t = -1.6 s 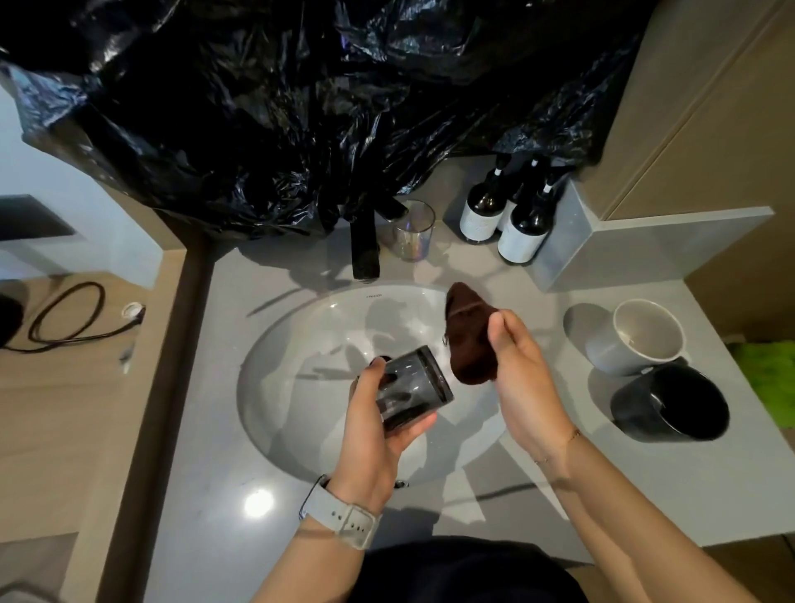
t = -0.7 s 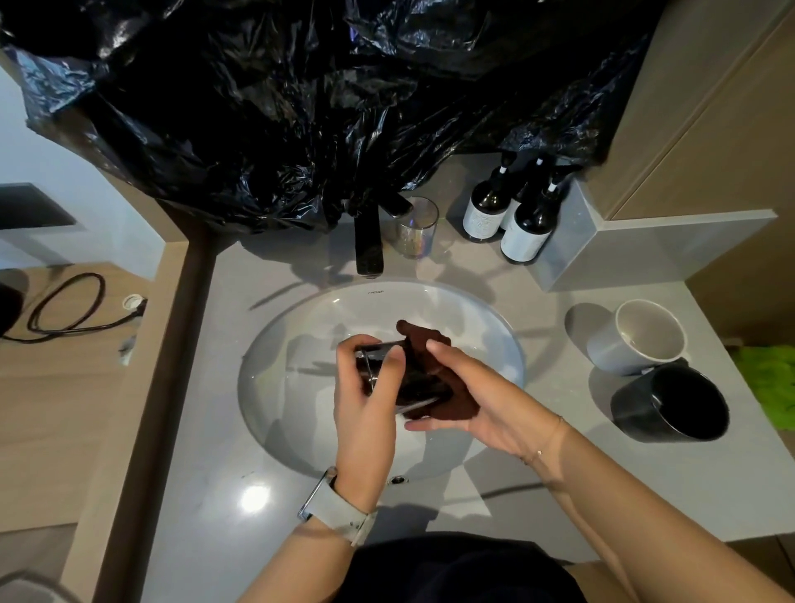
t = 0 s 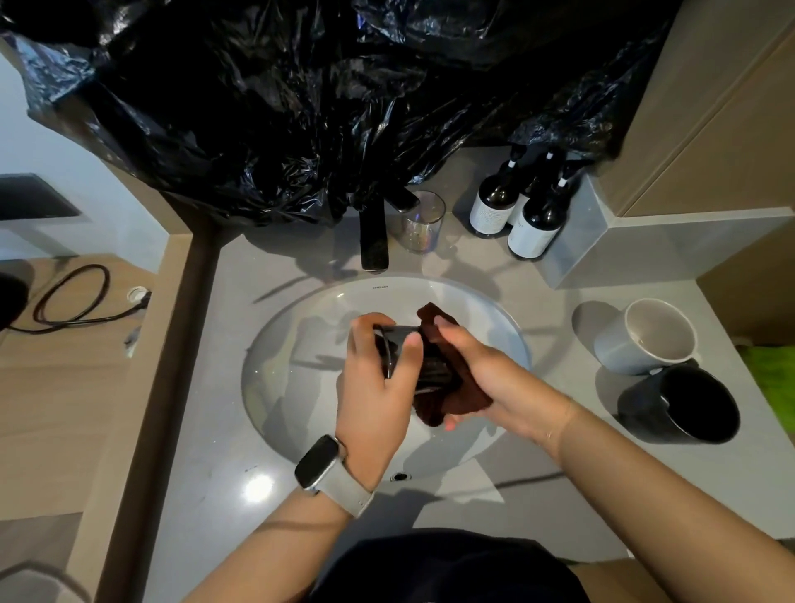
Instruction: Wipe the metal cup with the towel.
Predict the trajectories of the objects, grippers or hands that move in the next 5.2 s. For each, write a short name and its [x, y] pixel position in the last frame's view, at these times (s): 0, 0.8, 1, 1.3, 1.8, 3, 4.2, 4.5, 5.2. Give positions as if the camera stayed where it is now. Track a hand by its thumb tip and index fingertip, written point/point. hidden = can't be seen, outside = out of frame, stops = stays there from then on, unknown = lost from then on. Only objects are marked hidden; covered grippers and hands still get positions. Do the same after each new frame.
smoky gray tumbler: [416, 358] [401, 345] [409, 344] [403, 341] [405, 357] [407, 354] [410, 356] [409, 351] [497, 373]
brown towel: [448, 368] [441, 348] [444, 352] [448, 325] [440, 331] [451, 358] [461, 334] [444, 348] [605, 385]
left hand: [416, 336]/[400, 329] [402, 324]/[390, 316] [419, 330]/[391, 310] [392, 307]/[406, 318] [400, 319]/[403, 330] [409, 310]/[398, 330] [414, 314]/[446, 339] [404, 314]/[429, 346] [486, 338]/[519, 362]
right hand: [431, 319]/[402, 346] [444, 305]/[413, 323] [441, 295]/[410, 337] [435, 337]/[436, 311] [421, 329]/[417, 326] [426, 388]/[446, 329] [436, 341]/[436, 348] [423, 363]/[438, 364] [590, 367]/[585, 375]

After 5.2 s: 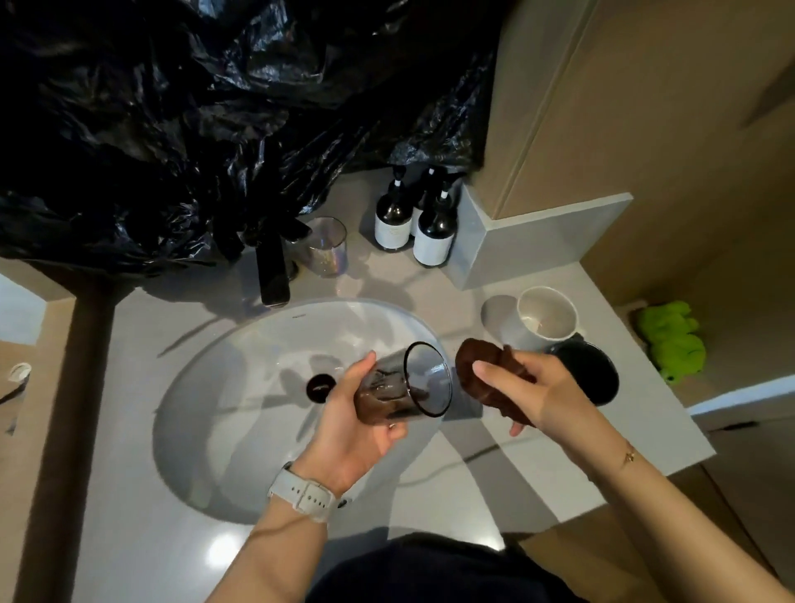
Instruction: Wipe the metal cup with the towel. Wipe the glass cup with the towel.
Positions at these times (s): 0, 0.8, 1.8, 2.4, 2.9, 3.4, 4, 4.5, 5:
smoky gray tumbler: [404, 384] [537, 327] [536, 403] [499, 403] stops
brown towel: [489, 377] [639, 308] [598, 299] [417, 287] [402, 285] [386, 313] [361, 340] [380, 314] [323, 356]
clear iridescent glass cup: [324, 246] [324, 246] [324, 246] [324, 246] [324, 246] [312, 349] [281, 375] [287, 381] [296, 383]
left hand: [384, 354]/[418, 370] [510, 335]/[501, 333] [522, 445]/[502, 378] [353, 303]/[311, 283] [349, 253]/[322, 254] [344, 368]/[310, 337] [312, 401]/[276, 357] [312, 405]/[283, 366] [324, 399]/[310, 375]
right hand: [475, 363]/[473, 371] [632, 286]/[612, 294] [588, 288]/[582, 297] [405, 281]/[407, 283] [393, 281]/[395, 284] [383, 313]/[398, 321] [344, 302]/[383, 314] [347, 270]/[379, 289] [331, 308]/[310, 337]

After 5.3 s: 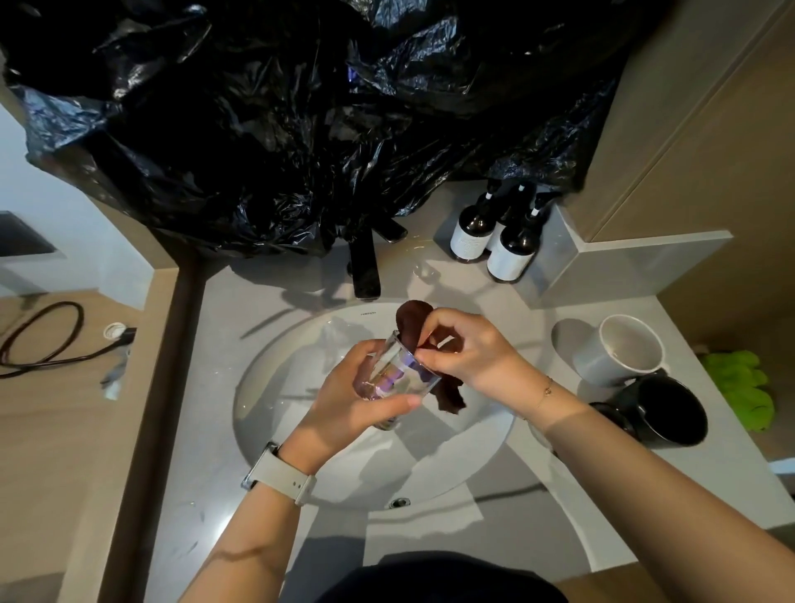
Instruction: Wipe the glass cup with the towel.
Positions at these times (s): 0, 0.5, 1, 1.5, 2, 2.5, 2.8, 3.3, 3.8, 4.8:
brown towel: [429, 348] [421, 448] [410, 434] [408, 383] [435, 426] [438, 448] [378, 400] [431, 453] [430, 474] [424, 390]
clear iridescent glass cup: [396, 374] [400, 374] [399, 386] [412, 439] [399, 415] [407, 405] [404, 451] [404, 422] [413, 418] [421, 430]
left hand: [418, 404]/[400, 353] [423, 403]/[386, 352] [371, 353]/[384, 364] [402, 394]/[416, 429] [387, 383]/[406, 415] [370, 369]/[396, 401] [397, 404]/[404, 446] [385, 377]/[401, 413] [392, 382]/[404, 399] [409, 370]/[415, 405]
right hand: [412, 355]/[419, 338] [417, 385]/[404, 384] [398, 394]/[387, 394] [406, 407]/[404, 393] [401, 402]/[401, 406] [393, 405]/[395, 392] [417, 423]/[415, 419] [387, 414]/[394, 405] [388, 426]/[379, 418] [404, 406]/[405, 409]

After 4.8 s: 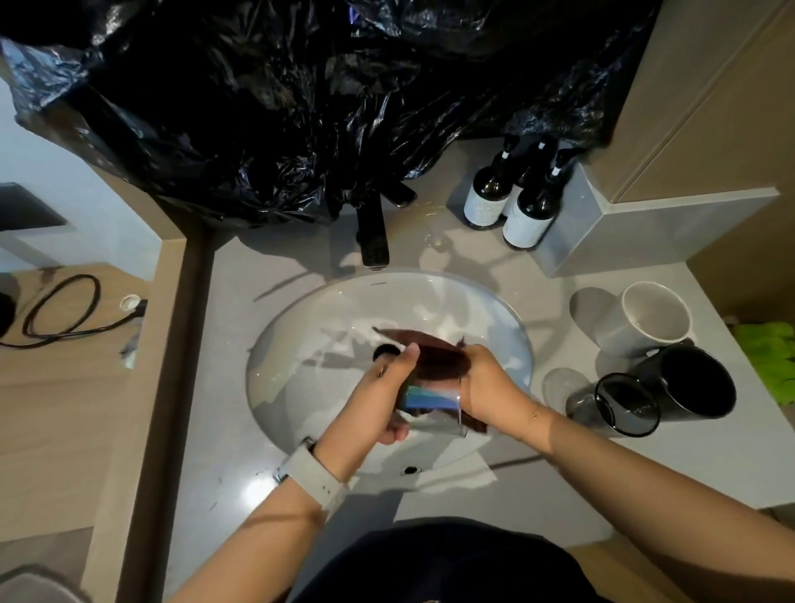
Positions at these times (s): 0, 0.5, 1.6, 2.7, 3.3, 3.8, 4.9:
brown towel: [435, 361] [422, 347] [477, 350] [445, 369] [416, 381] [422, 390] [440, 392]
clear iridescent glass cup: [431, 400] [423, 416] [413, 366] [405, 352] [393, 390] [379, 362] [405, 382]
left hand: [418, 340]/[425, 375] [417, 359]/[416, 421] [394, 335]/[412, 362] [392, 326]/[424, 342] [403, 374]/[429, 396] [366, 335]/[374, 355] [386, 342]/[409, 364]
right hand: [414, 376]/[416, 380] [417, 380]/[418, 378] [469, 387]/[460, 365] [436, 324]/[413, 324] [407, 381]/[397, 361] [417, 327]/[397, 359] [412, 379]/[402, 381]

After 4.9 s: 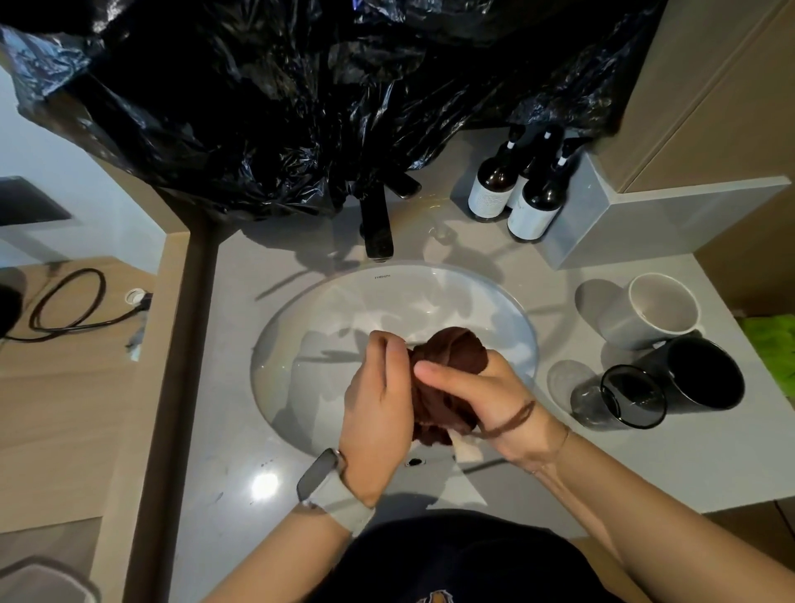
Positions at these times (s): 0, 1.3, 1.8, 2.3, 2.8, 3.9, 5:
brown towel: [445, 383] [480, 339] [465, 387] [455, 337] [450, 351] [453, 336] [464, 291]
clear iridescent glass cup: [410, 373] [434, 346] [453, 348] [400, 323] [401, 328] [413, 347] [380, 290]
left hand: [391, 332]/[414, 355] [415, 332]/[444, 356] [415, 323]/[408, 348] [371, 312]/[387, 325] [378, 312]/[388, 324] [398, 326]/[406, 336] [381, 290]/[383, 306]
right hand: [416, 370]/[407, 372] [484, 309]/[460, 324] [455, 300]/[451, 324] [436, 323]/[422, 318] [428, 338]/[415, 357] [424, 339]/[427, 339] [422, 268]/[450, 277]

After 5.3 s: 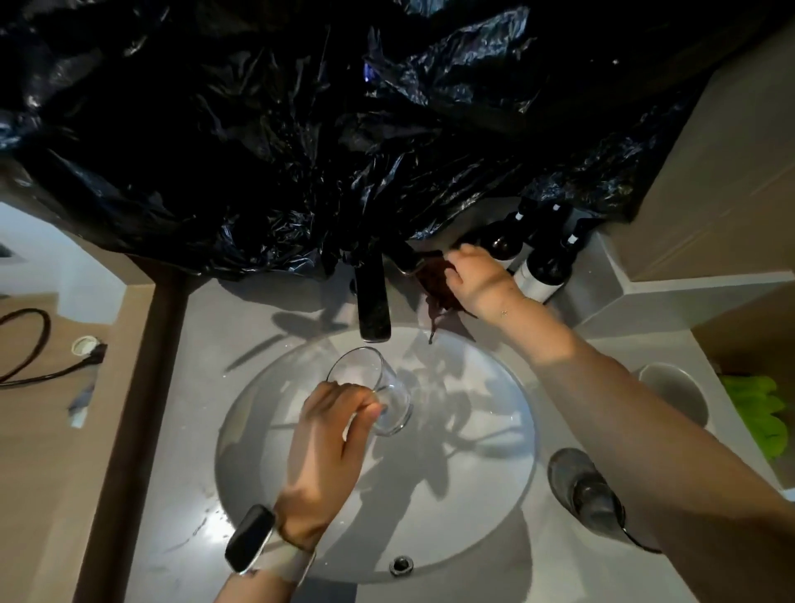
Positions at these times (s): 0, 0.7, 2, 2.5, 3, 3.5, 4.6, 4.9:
brown towel: [439, 286] [453, 294] stops
clear iridescent glass cup: [370, 392] [443, 433] [587, 409] [596, 409] stops
white mug: [671, 395] [671, 395] [694, 395] [774, 400] outside outside [792, 351] [783, 359]
black metal mug: [711, 484] [711, 484] [711, 484] [711, 484] [718, 489] outside [698, 351] [792, 377]
left hand: [370, 399]/[376, 413] [445, 453]/[442, 458] [604, 444]/[594, 444] [713, 434]/[759, 428] [678, 439]/[670, 434] [755, 504]/[753, 515] [693, 386]/[695, 393] [734, 425]/[741, 413]
right hand: [450, 271]/[446, 266] [615, 436]/[596, 424] [713, 400]/[721, 435] outside/[785, 444] outside outside [766, 362]/[771, 394] [782, 451]/[788, 427]

